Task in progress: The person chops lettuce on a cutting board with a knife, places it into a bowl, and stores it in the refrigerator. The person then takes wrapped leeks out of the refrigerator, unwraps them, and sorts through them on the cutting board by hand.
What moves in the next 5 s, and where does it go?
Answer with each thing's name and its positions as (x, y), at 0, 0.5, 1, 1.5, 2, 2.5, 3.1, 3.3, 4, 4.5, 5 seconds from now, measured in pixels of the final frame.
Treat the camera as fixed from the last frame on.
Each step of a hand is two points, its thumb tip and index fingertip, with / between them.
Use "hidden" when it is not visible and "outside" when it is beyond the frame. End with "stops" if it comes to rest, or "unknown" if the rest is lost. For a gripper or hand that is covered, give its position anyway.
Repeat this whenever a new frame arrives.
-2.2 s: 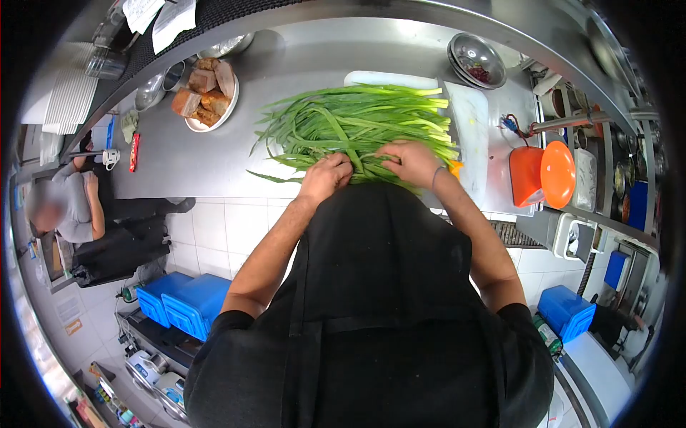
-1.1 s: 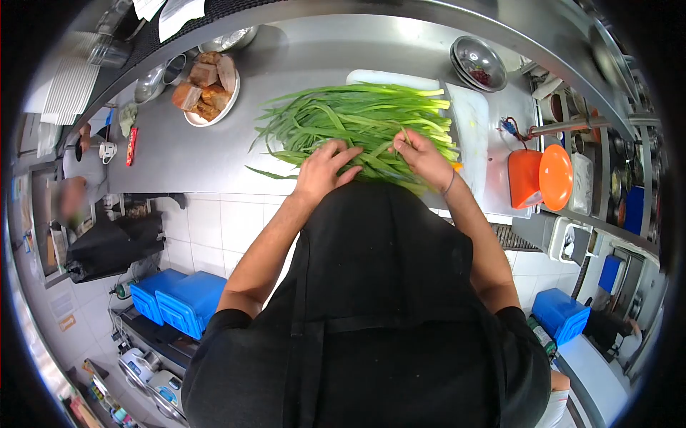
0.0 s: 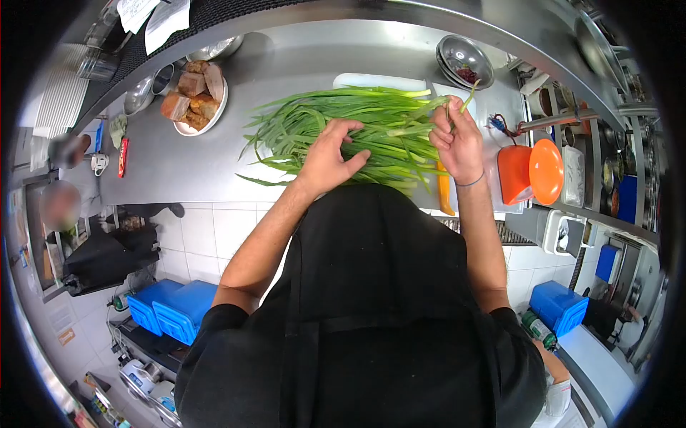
handful of leek leaf scraps: (450, 109) (410, 163) (385, 164) (404, 147) (408, 149) (375, 155) (416, 139) (397, 142) (382, 147) (377, 157) (426, 146)
short leek stalk piece: hidden hidden hidden hidden hidden hidden (351, 150) (346, 163) (334, 167) (325, 184) (339, 172)
left hand: (364, 153)/(359, 131) (347, 175)/(345, 170) (338, 177)/(333, 170) (347, 172)/(342, 166) (341, 171)/(340, 165) (348, 164)/(346, 157) (357, 150)/(366, 153) (358, 154)/(366, 164) (356, 159)/(361, 166) (355, 169)/(362, 178) (351, 164)/(351, 162)
right hand: (455, 102)/(447, 105) (397, 170)/(408, 171) (381, 171)/(389, 167) (392, 150)/(396, 150) (393, 153)/(396, 150) (364, 165)/(366, 160) (393, 147)/(383, 137) (374, 155)/(368, 147) (363, 152)/(363, 154) (376, 155)/(374, 160) (409, 146)/(414, 146)

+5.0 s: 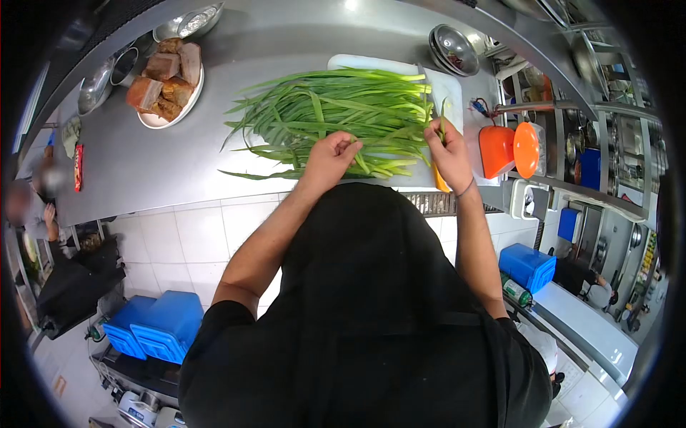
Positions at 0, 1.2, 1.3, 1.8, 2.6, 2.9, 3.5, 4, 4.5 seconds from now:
handful of leek leaf scraps: (441, 131) (459, 121) (463, 122) (461, 155) (420, 168) (425, 136) (430, 93) (413, 109) (424, 91)
short leek stalk piece: (359, 156) hidden hidden (383, 151) stops
left hand: (360, 147)/(357, 145) (452, 133)/(449, 102) (456, 134)/(444, 115) (449, 183)/(445, 162) (421, 166)/(421, 152) (425, 160)/(431, 148) (347, 121)/(344, 114) (351, 122)/(352, 118) (334, 116)/(332, 102)
right hand: (425, 131)/(428, 130) (453, 122)/(453, 112) (455, 129)/(453, 118) (468, 138)/(455, 153) (428, 142)/(413, 144) (427, 135)/(411, 142) (418, 92)/(426, 92) (402, 107)/(408, 97) (415, 93)/(419, 93)

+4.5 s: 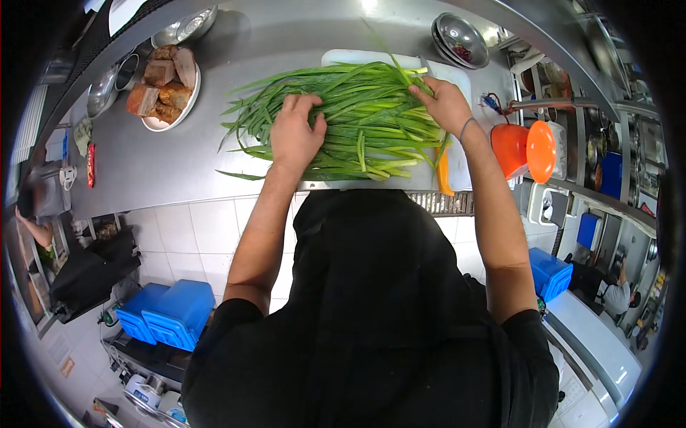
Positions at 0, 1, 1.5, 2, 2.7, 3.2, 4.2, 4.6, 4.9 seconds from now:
handful of leek leaf scraps: (421, 86) (395, 95) (399, 109) (395, 107) (402, 128) (407, 147) (411, 133) (408, 141) (395, 138)
left hand: (321, 116)/(318, 102) (306, 107)/(301, 96) (331, 147)/(322, 115) (311, 161)/(296, 141) (344, 159)/(340, 138) (341, 169)/(340, 149) (351, 166)/(347, 147) (362, 154)/(358, 130) (359, 170)/(364, 153)
right hand: (410, 88)/(417, 88) (375, 98)/(378, 95) (386, 116)/(393, 97) (383, 109)/(390, 94) (391, 134)/(392, 119) (404, 152)/(397, 137) (408, 141)/(404, 117) (405, 150)/(402, 136) (395, 142)/(386, 126)

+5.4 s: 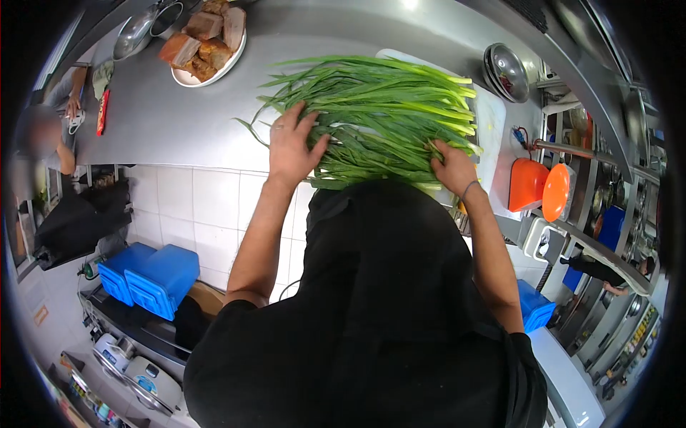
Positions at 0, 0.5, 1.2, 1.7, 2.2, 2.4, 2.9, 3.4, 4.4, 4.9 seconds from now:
pile of green leeks: (373, 118) (367, 113) (362, 122) (360, 126) (364, 128) (366, 129) (364, 123) stops
handful of leek leaf scraps: (435, 153) (402, 139) (371, 125) (374, 127) (383, 126) (371, 138) (378, 136) (391, 132) (368, 97) (382, 91)
left hand: (323, 137)/(315, 114) (320, 153)/(322, 144) (333, 134)/(330, 128) (332, 136)/(332, 129) (334, 139)/(335, 134) (335, 142)/(335, 133) (357, 149)/(354, 141) (360, 136)/(364, 135) (345, 110)/(338, 101) (357, 101)/(355, 95)
right hand: (433, 160)/(431, 146) (394, 145)/(394, 133) (361, 130)/(367, 124) (362, 137)/(364, 125) (369, 134)/(371, 116) (361, 146)/(361, 133) (361, 147)/(364, 143) (371, 138)/(371, 137) (366, 104)/(364, 91) (362, 97)/(365, 94)

